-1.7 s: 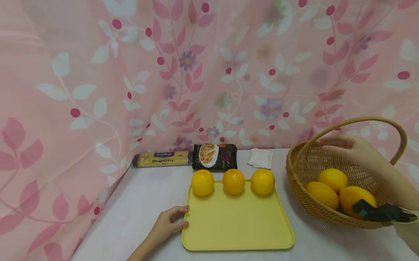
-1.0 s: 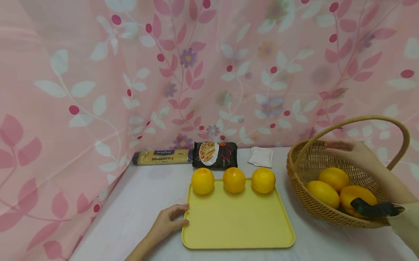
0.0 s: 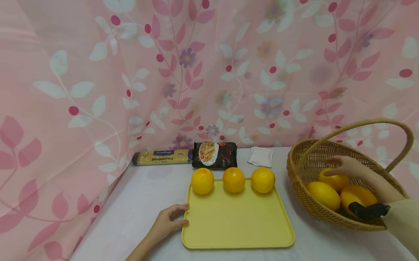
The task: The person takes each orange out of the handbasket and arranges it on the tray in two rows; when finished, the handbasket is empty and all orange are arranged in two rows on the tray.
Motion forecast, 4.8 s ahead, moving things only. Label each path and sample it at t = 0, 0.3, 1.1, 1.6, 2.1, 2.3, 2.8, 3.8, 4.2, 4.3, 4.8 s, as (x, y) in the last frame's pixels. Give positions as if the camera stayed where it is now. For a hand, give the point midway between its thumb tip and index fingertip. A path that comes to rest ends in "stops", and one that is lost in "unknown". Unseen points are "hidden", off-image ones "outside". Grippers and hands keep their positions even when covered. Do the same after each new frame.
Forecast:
orange: (334, 180) (334, 180) (334, 179) (334, 179) (336, 176) (335, 171) (341, 168) (310, 169) (265, 179) (255, 183) (223, 194)

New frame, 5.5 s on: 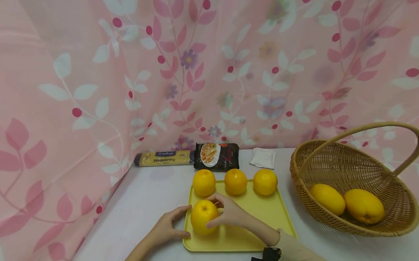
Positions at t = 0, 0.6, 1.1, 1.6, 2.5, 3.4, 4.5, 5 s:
right hand: (204, 213) (202, 215) (202, 215) (202, 217) (203, 212) (268, 176) (344, 148) (335, 158)

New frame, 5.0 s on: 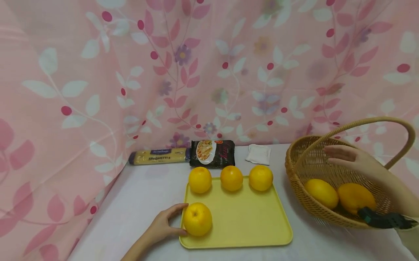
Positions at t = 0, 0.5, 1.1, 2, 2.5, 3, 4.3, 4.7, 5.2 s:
orange: (321, 194) (321, 194) (321, 194) (322, 193) (318, 181) (317, 178) (314, 175) (288, 179) (263, 186)
right hand: (329, 154) (326, 159) (317, 176) (314, 188) (314, 178) (315, 174) (318, 173) (292, 175) (267, 183)

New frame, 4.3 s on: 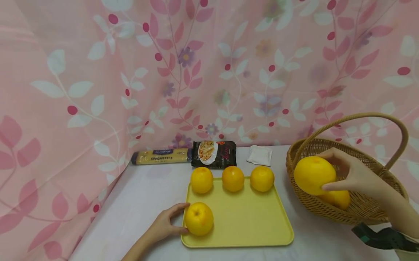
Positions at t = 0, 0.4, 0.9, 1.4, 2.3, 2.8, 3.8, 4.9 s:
orange: (315, 175) (289, 178) (265, 185) (248, 191) (237, 208) (239, 211) stops
right hand: (319, 173) (293, 175) (268, 182) (251, 190) (237, 204) (237, 208) (248, 196) (313, 152)

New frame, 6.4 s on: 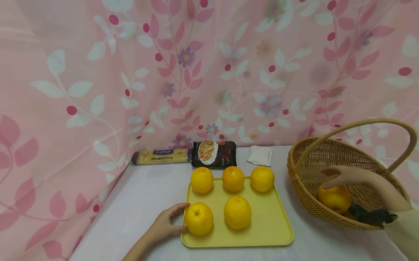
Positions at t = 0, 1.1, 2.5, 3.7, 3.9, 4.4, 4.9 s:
orange: (335, 197) (332, 194) (321, 190) (328, 166) (326, 167) (315, 177) (284, 195)
right hand: (323, 178) (328, 191) (316, 187) (329, 162) (327, 160) (314, 172) (281, 194)

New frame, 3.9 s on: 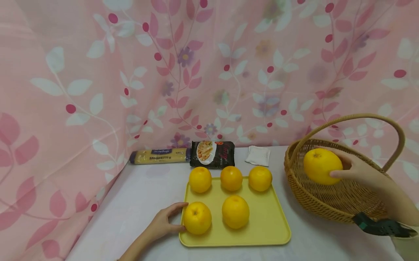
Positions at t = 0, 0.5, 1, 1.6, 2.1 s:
orange: (323, 166) (312, 176) (282, 194) (271, 210) hidden
right hand: (324, 160) (312, 172) (279, 194) (269, 207) unknown

